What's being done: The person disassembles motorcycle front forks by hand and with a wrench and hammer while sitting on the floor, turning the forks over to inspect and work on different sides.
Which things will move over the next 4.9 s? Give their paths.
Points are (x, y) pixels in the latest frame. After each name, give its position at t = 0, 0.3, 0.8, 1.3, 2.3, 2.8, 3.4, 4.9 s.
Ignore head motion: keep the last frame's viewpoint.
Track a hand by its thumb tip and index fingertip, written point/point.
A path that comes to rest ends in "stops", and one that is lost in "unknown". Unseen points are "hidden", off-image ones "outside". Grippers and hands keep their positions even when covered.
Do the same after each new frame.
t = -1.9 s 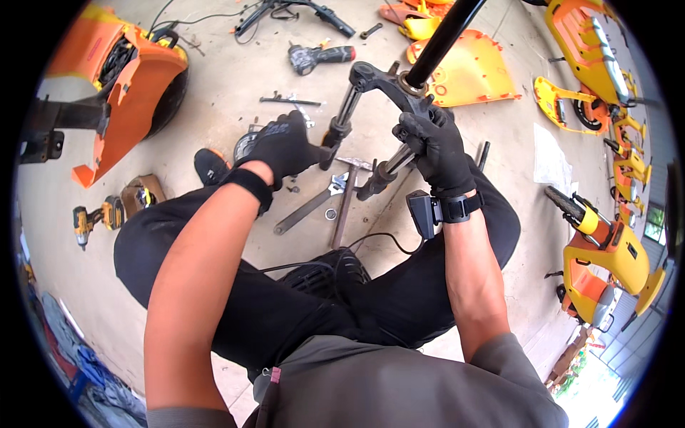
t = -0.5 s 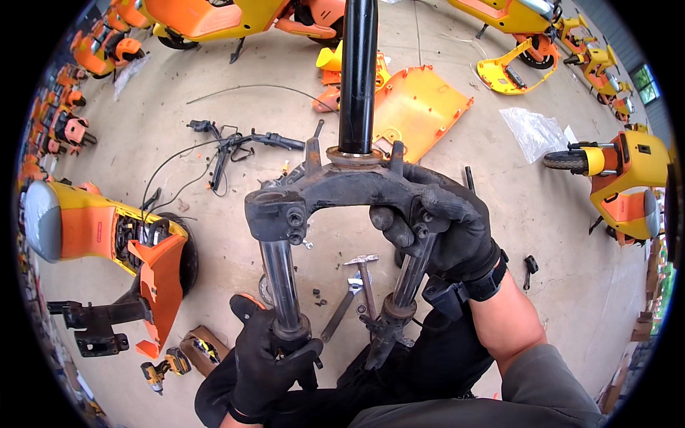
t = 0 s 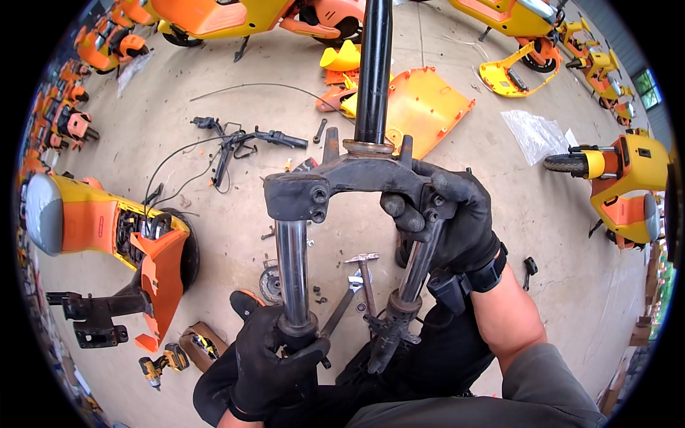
motorcycle front fork assembly: (362, 177) (364, 173) (366, 175) (371, 174) (367, 176) (367, 177) (276, 223) (281, 205)
left hand: (324, 344)/(299, 317) (326, 349)/(300, 322) (325, 354)/(299, 322) (333, 362)/(301, 324) (331, 358)/(300, 320) (326, 345)/(306, 317) (266, 258)/(271, 233) (274, 224)/(273, 213)
right hand: (443, 170)/(386, 167) (445, 166)/(390, 166) (448, 168)/(386, 165) (452, 165)/(388, 165) (447, 167)/(386, 164) (446, 171)/(389, 163) (309, 259)/(284, 198) (352, 254)/(353, 257)

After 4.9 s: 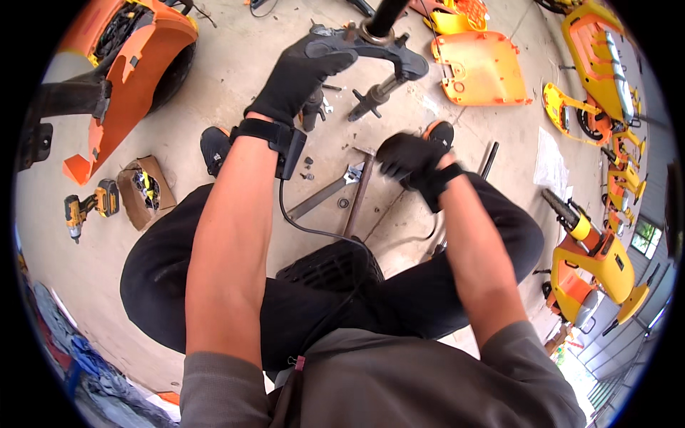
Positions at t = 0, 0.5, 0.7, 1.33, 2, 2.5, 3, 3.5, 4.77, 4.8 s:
motorcycle front fork assembly: (371, 48) (368, 61) (377, 54) (374, 60) (377, 55) (379, 56) (383, 64) (385, 82) (398, 90) (400, 91)
small silver open-end wrench: (325, 109) (325, 109) (325, 109) (342, 105) (389, 94) (393, 91) (392, 98) (402, 117) (410, 129) (411, 130)
left hand: (349, 61)/(351, 50) (366, 71)/(352, 55) (370, 68)/(355, 54) (363, 83)/(355, 56) (357, 71)/(359, 57) (360, 73)/(354, 56) (365, 87)/(374, 78) (377, 110)/(363, 95) (399, 121)/(376, 108) (400, 123)/(377, 109)
right hand: (382, 147)/(378, 150) (333, 122)/(334, 117) (340, 120)/(341, 116) (336, 129)/(339, 131) (401, 114)/(380, 125) (394, 115)/(379, 115) (395, 108)/(381, 112) (412, 133)/(393, 141) (419, 142)/(406, 156) (420, 142)/(407, 156)

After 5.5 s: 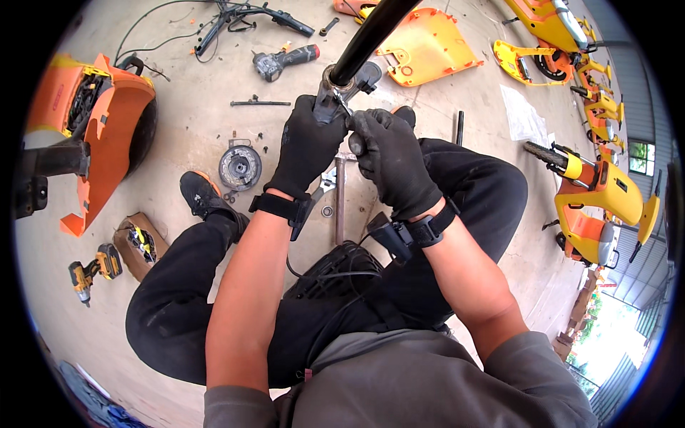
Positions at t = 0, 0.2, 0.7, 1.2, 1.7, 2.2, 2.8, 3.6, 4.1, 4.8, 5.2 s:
motorcycle front fork assembly: (338, 88) (335, 86) (345, 90) (371, 98) (391, 105) (406, 115) (401, 110) (413, 116) (412, 114) (412, 110) (413, 120)
small silver open-end wrench: (347, 108) (344, 110) (360, 113) (394, 126) (413, 132) (424, 141) (420, 134) (428, 142) (428, 142) (427, 141) (435, 150)
left hand: (346, 116)/(325, 110) (349, 120)/(329, 110) (356, 122)/(341, 107) (385, 128)/(367, 124) (404, 134)/(385, 132) (416, 144)/(393, 132) (412, 138)/(389, 128) (423, 146)/(399, 124) (423, 143)/(400, 129) (421, 144)/(400, 125) (423, 149)/(403, 140)
right hand: (356, 113)/(349, 135) (352, 117)/(348, 132) (369, 122)/(364, 131) (398, 138)/(397, 146) (416, 143)/(417, 152) (427, 150)/(425, 157) (422, 145)/(424, 150) (431, 150)/(432, 160) (430, 151)/(431, 160) (427, 150)/(430, 159) (441, 186)/(441, 171)

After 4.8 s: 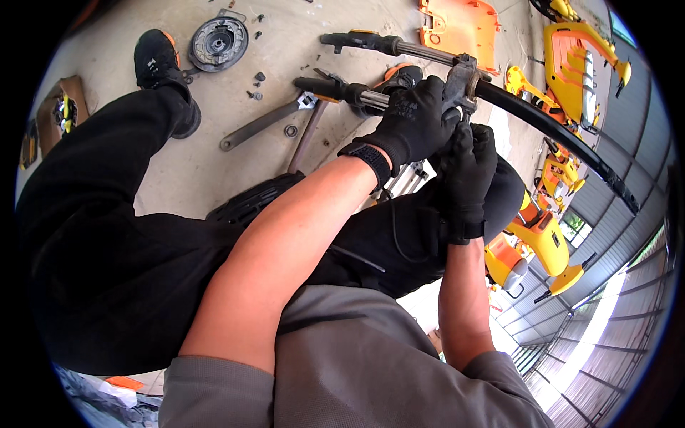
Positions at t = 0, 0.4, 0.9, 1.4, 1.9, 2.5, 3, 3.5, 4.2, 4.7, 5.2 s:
motorcycle front fork assembly: (461, 82) (458, 91) (453, 85) (413, 34) outside outside outside outside outside (372, 8) (377, 10)
small silver open-end wrench: (466, 119) (468, 132) (461, 133) (439, 88) (407, 49) (403, 39) (395, 34) (395, 35) (396, 39) (427, 32) (419, 28)
left hand: (450, 116)/(439, 87) (450, 122)/(435, 101) (445, 114)/(426, 98) (398, 75)/(394, 57) (365, 31)/(356, 34) (337, 23)/(333, 29) (338, 34)/(334, 35) (345, 27)/(342, 34) (364, 28)/(350, 34) (366, 41)/(359, 32) (372, 46)/(370, 29)
right hand: (461, 127)/(456, 136) (458, 167)/(461, 153) (460, 147)/(452, 135) (439, 108)/(432, 96) (409, 62)/(406, 52) (403, 51)/(396, 46) (393, 49)/(392, 44) (399, 48)/(394, 45) (390, 56)/(393, 57) (429, 48)/(429, 42) (417, 45)/(412, 39)

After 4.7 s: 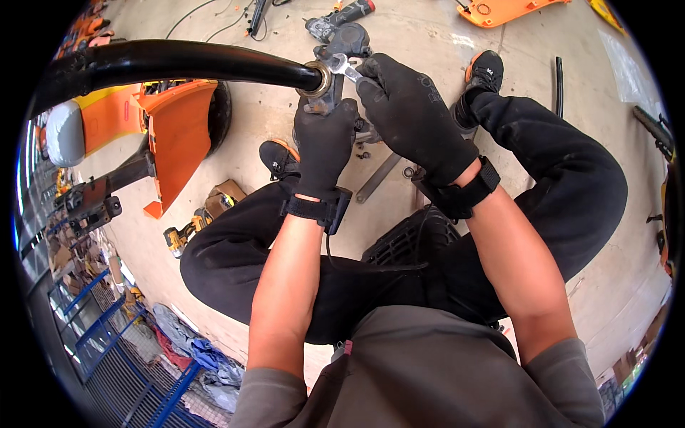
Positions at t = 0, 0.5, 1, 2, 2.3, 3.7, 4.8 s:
motorcycle front fork assembly: (332, 79) (335, 78) (335, 77) (327, 72) (327, 72) (368, 82) (316, 98)
small silver open-end wrench: (353, 74) (355, 71) (352, 72) (428, 96) (421, 173) hidden (356, 176)
left hand: (350, 105)/(343, 100) (355, 105)/(347, 92) (356, 103)/(347, 86) (345, 101)/(347, 105) (347, 98)/(345, 101) (388, 103)/(382, 76) (332, 141)/(312, 119)
right hand: (364, 84)/(370, 73) (361, 88)/(365, 80) (358, 90)/(364, 79) (428, 101)/(431, 102) (421, 153)/(426, 156) (373, 114)/(365, 99) (330, 81)/(324, 74)

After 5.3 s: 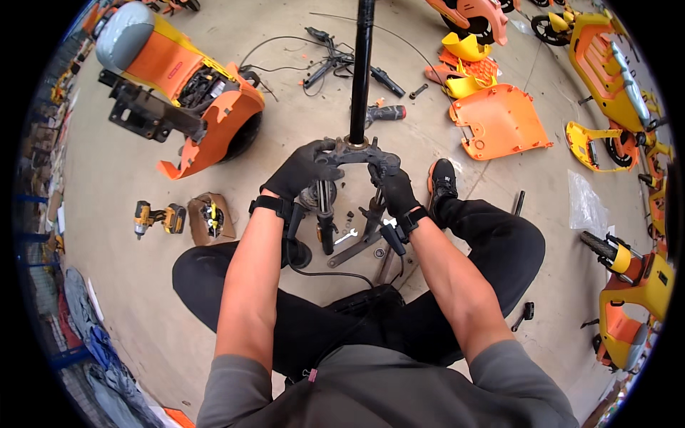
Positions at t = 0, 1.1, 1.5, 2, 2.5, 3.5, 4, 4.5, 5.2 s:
motorcycle front fork assembly: (356, 156) (357, 183) stops
yellow-handled screwdriver: (213, 214) (213, 214) (213, 214) (213, 214) (213, 214) (213, 214) (213, 214) (213, 214) (233, 228)
left hand: (339, 175)/(340, 150) (350, 196)/(339, 193) (355, 193)/(340, 192) (350, 196)/(334, 196) (350, 194)/(333, 193) (180, 195)/(187, 185) (189, 226)/(190, 225) (231, 217)/(223, 215) (236, 231)/(236, 229)
right hand: (371, 169)/(371, 169) (373, 194)/(375, 195) (377, 196)/(380, 198) (373, 199)/(377, 201) (373, 195)/(377, 198) (406, 169)/(407, 171) (402, 211)/(406, 211) (396, 234)/(399, 234) (385, 232)/(386, 230)

